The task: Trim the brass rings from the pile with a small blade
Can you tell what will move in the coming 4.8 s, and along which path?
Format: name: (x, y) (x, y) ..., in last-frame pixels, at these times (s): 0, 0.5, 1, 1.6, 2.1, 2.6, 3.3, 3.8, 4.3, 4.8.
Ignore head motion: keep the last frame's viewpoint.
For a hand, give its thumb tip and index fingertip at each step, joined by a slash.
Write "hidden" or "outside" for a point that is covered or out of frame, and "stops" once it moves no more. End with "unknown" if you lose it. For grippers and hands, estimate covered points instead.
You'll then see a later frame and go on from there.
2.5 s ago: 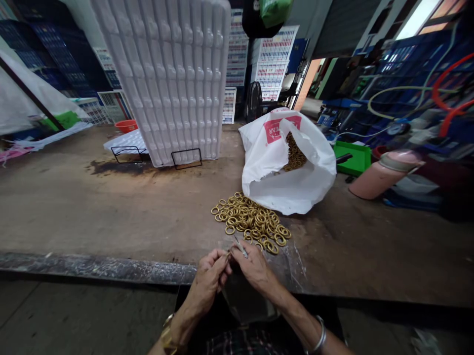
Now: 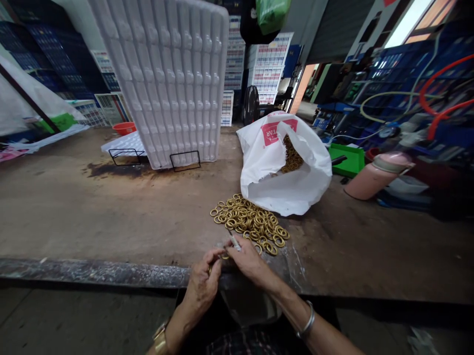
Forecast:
small blade with pale handle: (235, 242) (238, 249) (240, 254) (230, 261) (248, 241) (249, 242) (242, 249) (242, 248) (232, 261) (244, 243)
bunch of brass rings: (210, 269) (214, 272) (218, 276) (216, 279) (214, 281) (213, 278) (213, 270) (214, 274) (215, 278) (215, 283)
brass ring: hidden hidden hidden hidden hidden (245, 246) (228, 260) (228, 258) (223, 262) (223, 262)
left hand: (222, 260)/(227, 253) (227, 256)/(227, 263) (224, 252)/(224, 262) (225, 253)/(223, 264) (222, 256)/(225, 267) (219, 257)/(217, 262) (229, 261)/(233, 264) (227, 257)/(226, 269) (225, 254)/(224, 264) (222, 258)/(224, 270)
right hand: (228, 248)/(226, 250) (229, 250)/(234, 261) (236, 254)/(235, 262) (236, 267)/(230, 265) (251, 245)/(247, 240) (252, 245)/(248, 242) (232, 252)/(233, 260) (233, 249)/(233, 260) (234, 267)/(228, 267) (247, 248)/(242, 244)

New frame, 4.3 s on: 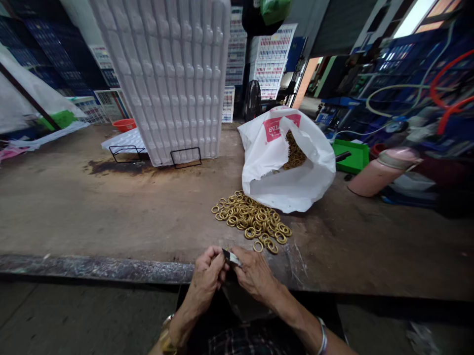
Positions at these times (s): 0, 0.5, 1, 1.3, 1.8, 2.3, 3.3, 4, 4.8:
small blade with pale handle: (233, 257) (245, 240) (253, 231) (248, 239) (236, 256) (237, 250) (238, 243) (229, 260) (251, 232)
brass ring: hidden hidden (247, 233) (242, 240) (225, 256) (224, 257) (226, 256) (223, 261) (218, 260)
left hand: (227, 251)/(226, 260) (223, 254)/(225, 267) (226, 254)/(229, 251) (222, 251)/(228, 250) (219, 250)/(223, 256) (222, 253)/(221, 257) (224, 255)/(226, 266) (222, 255)/(222, 266) (219, 257)/(221, 251)
right hand: (236, 263)/(230, 264) (249, 245)/(244, 240) (253, 234)/(253, 231) (243, 241)/(237, 234) (225, 256)/(224, 265) (226, 249)/(231, 262) (229, 248)/(228, 261) (236, 267)/(227, 265) (252, 236)/(253, 232)

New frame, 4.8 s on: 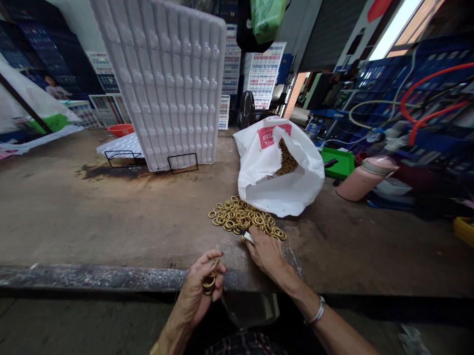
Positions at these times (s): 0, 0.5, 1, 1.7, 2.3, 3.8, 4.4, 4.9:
small blade with pale handle: (247, 237) (246, 242) (238, 246) (234, 251) (233, 251) (241, 259) (256, 250) (248, 256)
bunch of brass rings: (209, 283) (209, 284) (209, 271) (210, 269) hidden (216, 287) (215, 281) (216, 278)
brass ring: hidden (241, 246) (228, 263) (223, 262) (222, 262) (226, 262) (224, 266) hidden
brass ring: (255, 250) (255, 250) (255, 250) (255, 250) (255, 250) (255, 250) (253, 252) (246, 259)
left hand: (218, 261)/(220, 255) (219, 264)/(216, 265) (226, 264)/(229, 261) (226, 260)/(226, 267) (222, 259)/(222, 271) (224, 263)/(223, 276) (222, 260)/(220, 265) (225, 260)/(225, 254)
right hand: (249, 240)/(249, 237) (246, 245)/(244, 244) (230, 261)/(229, 259) (225, 254)/(230, 264) (226, 255)/(229, 264) (246, 264)/(239, 261) (256, 253)/(254, 248) (251, 259)/(242, 252)

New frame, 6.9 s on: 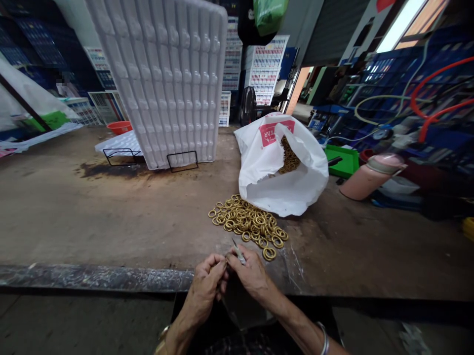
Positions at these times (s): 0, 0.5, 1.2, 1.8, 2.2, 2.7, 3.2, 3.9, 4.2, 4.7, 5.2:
small blade with pale handle: (238, 252) (242, 254) (230, 266) (235, 256) (236, 252) (232, 267) (272, 248) (263, 249) (256, 245) (251, 248) (250, 251)
bunch of brass rings: hidden hidden (208, 270) hidden hidden hidden (210, 287) (210, 288) (215, 285) (215, 268) (217, 271)
brass ring: (226, 261) (225, 260) (222, 261) (222, 265) (223, 269) (221, 267) (217, 269) hidden hidden hidden hidden
brass ring: (269, 253) (269, 253) (269, 253) (269, 253) (269, 253) (269, 253) (268, 253) (254, 252) (243, 252) (233, 258) (232, 256)
left hand: (227, 259)/(227, 270) (222, 259)/(222, 268) (223, 261)/(222, 271) (222, 268)/(222, 279) (223, 267)/(224, 279) (221, 264)/(221, 273) (218, 262)/(220, 272) (222, 270)/(221, 265) (224, 259)/(221, 262) (232, 257)/(230, 254) (233, 260)/(232, 260)
right hand: (230, 256)/(229, 261) (233, 254)/(230, 261) (237, 273)/(229, 270) (224, 258)/(222, 266) (224, 258)/(225, 269) (235, 271)/(229, 278) (269, 251)/(264, 248) (258, 249)/(256, 250) (245, 248)/(247, 250) (235, 249)/(239, 254) (234, 251)/(238, 256)

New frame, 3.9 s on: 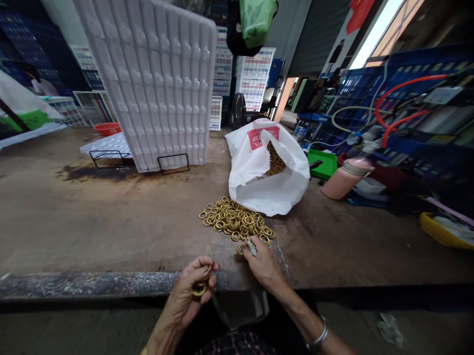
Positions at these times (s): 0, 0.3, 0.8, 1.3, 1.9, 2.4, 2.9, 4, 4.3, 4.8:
small blade with pale handle: (251, 247) (244, 242) (238, 245) (238, 248) (238, 248) (241, 245) (234, 250) (230, 252) (237, 249) (222, 262)
bunch of brass rings: (199, 286) (205, 283) (205, 266) (206, 269) (202, 264) stops
brass ring: (242, 249) (231, 250) (222, 255) (221, 254) (221, 252) (221, 252) (221, 253) (218, 255) (221, 256) (215, 261)
left hand: (211, 267)/(210, 263) (213, 257)/(210, 260) (221, 254)/(220, 252) (222, 257)/(221, 258) (216, 252)/(215, 262) (217, 251)/(217, 262) (220, 251)/(219, 262) (222, 255)/(220, 266) (221, 256)/(219, 268) (217, 257)/(217, 265)
right hand: (246, 247)/(244, 248) (234, 246)/(236, 248) (224, 246)/(228, 252) (223, 249)/(227, 254) (227, 250)/(230, 256) (231, 244)/(228, 242) (224, 249)/(222, 256) (221, 250)/(221, 260) (229, 247)/(224, 251) (230, 268)/(221, 269)

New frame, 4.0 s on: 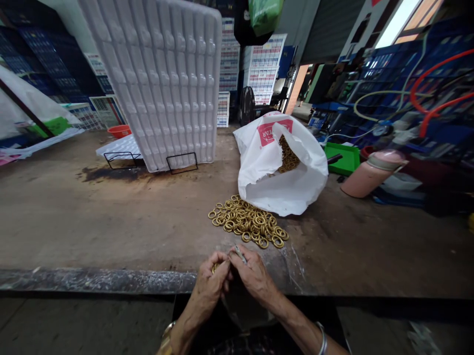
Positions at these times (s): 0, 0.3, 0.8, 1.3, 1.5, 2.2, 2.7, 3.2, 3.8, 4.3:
small blade with pale handle: (240, 254) (247, 252) (233, 264) (241, 247) (242, 249) (242, 251) (239, 250) (236, 255) (237, 249) (239, 249)
bunch of brass rings: (215, 267) (215, 268) (213, 266) (210, 274) (212, 277) (213, 278) (209, 269) (214, 280) (216, 282) (217, 283)
left hand: (232, 258)/(231, 269) (231, 259)/(229, 271) (227, 260)/(227, 268) (227, 265)/(227, 276) (223, 260)/(224, 267) (221, 257)/(220, 262) (224, 257)/(223, 265) (220, 257)/(220, 261) (224, 262)/(224, 265) (225, 266)/(225, 268)
right hand: (231, 252)/(232, 262) (239, 249)/(234, 253) (240, 270)/(231, 272) (248, 255)/(240, 252) (231, 251)/(231, 263) (231, 252)/(231, 257) (229, 252)/(230, 259) (224, 255)/(223, 255) (228, 250)/(228, 261) (229, 250)/(232, 262)

